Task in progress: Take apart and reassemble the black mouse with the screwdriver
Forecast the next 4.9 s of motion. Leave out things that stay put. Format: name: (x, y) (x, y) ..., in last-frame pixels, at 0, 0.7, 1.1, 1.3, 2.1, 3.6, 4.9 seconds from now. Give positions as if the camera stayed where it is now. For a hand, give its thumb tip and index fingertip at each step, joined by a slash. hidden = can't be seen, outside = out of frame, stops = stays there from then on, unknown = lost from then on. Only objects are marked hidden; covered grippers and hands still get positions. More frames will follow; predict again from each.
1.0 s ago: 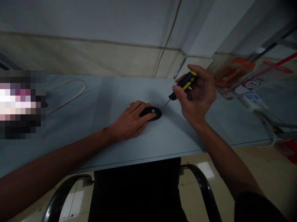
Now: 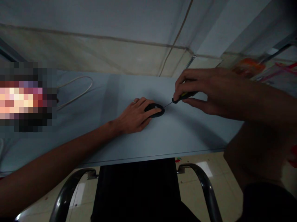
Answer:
black and yellow screwdriver: (179, 97) (183, 98) (182, 96) (182, 97) (180, 97) (173, 115) (173, 115)
left hand: (151, 118)/(161, 110) (150, 118)/(160, 109) (151, 118)/(161, 108) (151, 117)/(161, 108) (151, 117)/(162, 109) (148, 116)/(159, 108) (144, 116)/(157, 108)
right hand: (178, 107)/(175, 102) (181, 101)/(174, 97) (183, 97)/(174, 95) (184, 97)/(173, 93) (181, 98)/(173, 95) (161, 110)/(161, 111) (165, 97)/(162, 98)

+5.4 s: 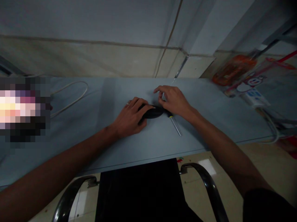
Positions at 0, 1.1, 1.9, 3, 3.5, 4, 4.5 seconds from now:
black mouse base: (151, 110) hidden (151, 120) (151, 115) stops
black mouse top shell: (152, 114) (150, 118) (151, 114) (144, 101) (140, 97) stops
left hand: (145, 118)/(153, 108) (151, 126)/(153, 106) (147, 122)/(150, 99) (140, 104)/(142, 94) unknown
right hand: (162, 99)/(154, 93) (164, 103)/(161, 101) (151, 122)/(145, 110) (160, 103)/(157, 101) (161, 103)/(157, 103) (163, 100)/(161, 101) (163, 101)/(159, 102)

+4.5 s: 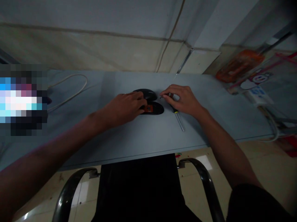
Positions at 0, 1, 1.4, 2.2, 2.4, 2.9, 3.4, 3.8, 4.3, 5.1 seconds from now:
green and orange circuit board: (148, 109) (156, 97) (154, 97) (157, 97) (158, 101) (157, 99) (153, 98) (153, 100) (151, 99) (148, 108)
left hand: (142, 110)/(144, 106) (154, 105)/(151, 88) (154, 105)/(148, 93) (155, 107)/(149, 98) (155, 108)/(150, 92) (154, 106)/(149, 95) (154, 106)/(149, 94) (153, 107)/(150, 92) (150, 105)/(148, 91) (146, 115)/(148, 98)
right hand: (164, 97)/(160, 97) (163, 98)/(164, 99) (160, 104)/(158, 92) (163, 98)/(167, 108) (164, 99)/(169, 110) (159, 109)/(157, 93) (160, 102)/(154, 98) (160, 101)/(158, 105) (156, 105)/(154, 99) (151, 110)/(146, 107)

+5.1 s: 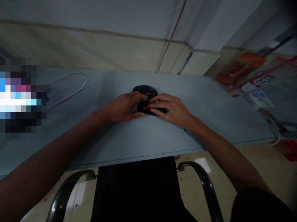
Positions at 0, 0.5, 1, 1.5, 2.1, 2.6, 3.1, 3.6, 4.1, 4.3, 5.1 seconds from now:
black mouse base: (151, 109) (151, 109) (151, 109) (155, 115) (156, 115) (153, 116) (150, 107) (144, 105) (144, 105) (144, 105) (146, 106)
black mouse top shell: (146, 91) (146, 91) (143, 95) (152, 107) (154, 108) (152, 111) hidden hidden hidden hidden hidden
tiny screw: hidden hidden hidden hidden hidden (161, 99) (160, 101) (158, 103) (157, 104) stops
left hand: (146, 116)/(149, 99) (145, 109)/(144, 104) (139, 102)/(146, 89) (154, 118)/(157, 95) (151, 118)/(155, 101) (150, 119)/(155, 105) (150, 103)/(152, 96) (144, 92)/(142, 99) (141, 89)/(141, 99) (140, 88)/(141, 99) (145, 93)/(143, 100)
right hand: (151, 110)/(146, 108) (157, 103)/(151, 100) (158, 102)/(153, 101) (161, 117)/(155, 100) (162, 119)/(156, 102) (159, 123)/(156, 107) (166, 101)/(161, 102) (162, 102)/(160, 104) (158, 106)/(156, 107) (156, 106)/(157, 106) (155, 107)/(157, 105)

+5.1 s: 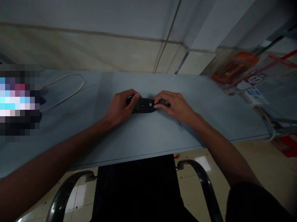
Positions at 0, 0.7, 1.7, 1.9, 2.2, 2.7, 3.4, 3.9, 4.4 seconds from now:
black and yellow screwdriver: (178, 125) (178, 125) (185, 84) (187, 84) (187, 85) (185, 88) (189, 84) (185, 87) (190, 97)
black mouse base: (143, 105) (147, 109) (151, 112) stops
left hand: (141, 93)/(140, 100) (149, 117)/(155, 104) (151, 121)/(159, 112) stops
right hand: (152, 107)/(154, 104) (155, 108)/(154, 105) (180, 83)/(199, 55) (180, 84)/(201, 54) (180, 87)/(202, 54) (177, 91)/(198, 55) (179, 88)/(199, 58) (186, 89)/(192, 69) (196, 97)/(208, 80)

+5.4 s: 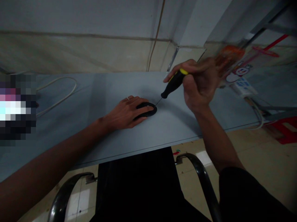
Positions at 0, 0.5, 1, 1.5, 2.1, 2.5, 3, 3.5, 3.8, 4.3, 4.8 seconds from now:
black and yellow screwdriver: (171, 87) (175, 90) (171, 88) (174, 90) (173, 90) (174, 90) (171, 87) (169, 84) (162, 101) (161, 105) (161, 106)
black mouse base: (146, 109) (146, 110) (146, 110) (146, 110) (145, 110) (146, 111) (144, 110) (145, 109) (144, 108) (141, 101) hidden
black mouse top shell: hidden hidden hidden hidden hidden hidden hidden hidden (146, 112) (141, 105) (142, 101)
left hand: (147, 118)/(152, 109) (148, 118)/(152, 109) (147, 118)/(153, 109) (148, 118)/(151, 107) (147, 119)/(153, 110) (147, 118)/(152, 109) (147, 119)/(153, 109) (147, 117)/(154, 106) (146, 116)/(152, 102) (144, 103)/(143, 93) (142, 109)/(141, 89)
right hand: (184, 85)/(188, 72) (185, 89)/(188, 75) (181, 88)/(185, 73) (184, 89)/(187, 73) (178, 91)/(186, 77) (186, 86)/(190, 75) (183, 84)/(182, 69) (166, 75)/(169, 68) (157, 92)/(156, 88) (156, 97)/(155, 94) (155, 98)/(154, 92)

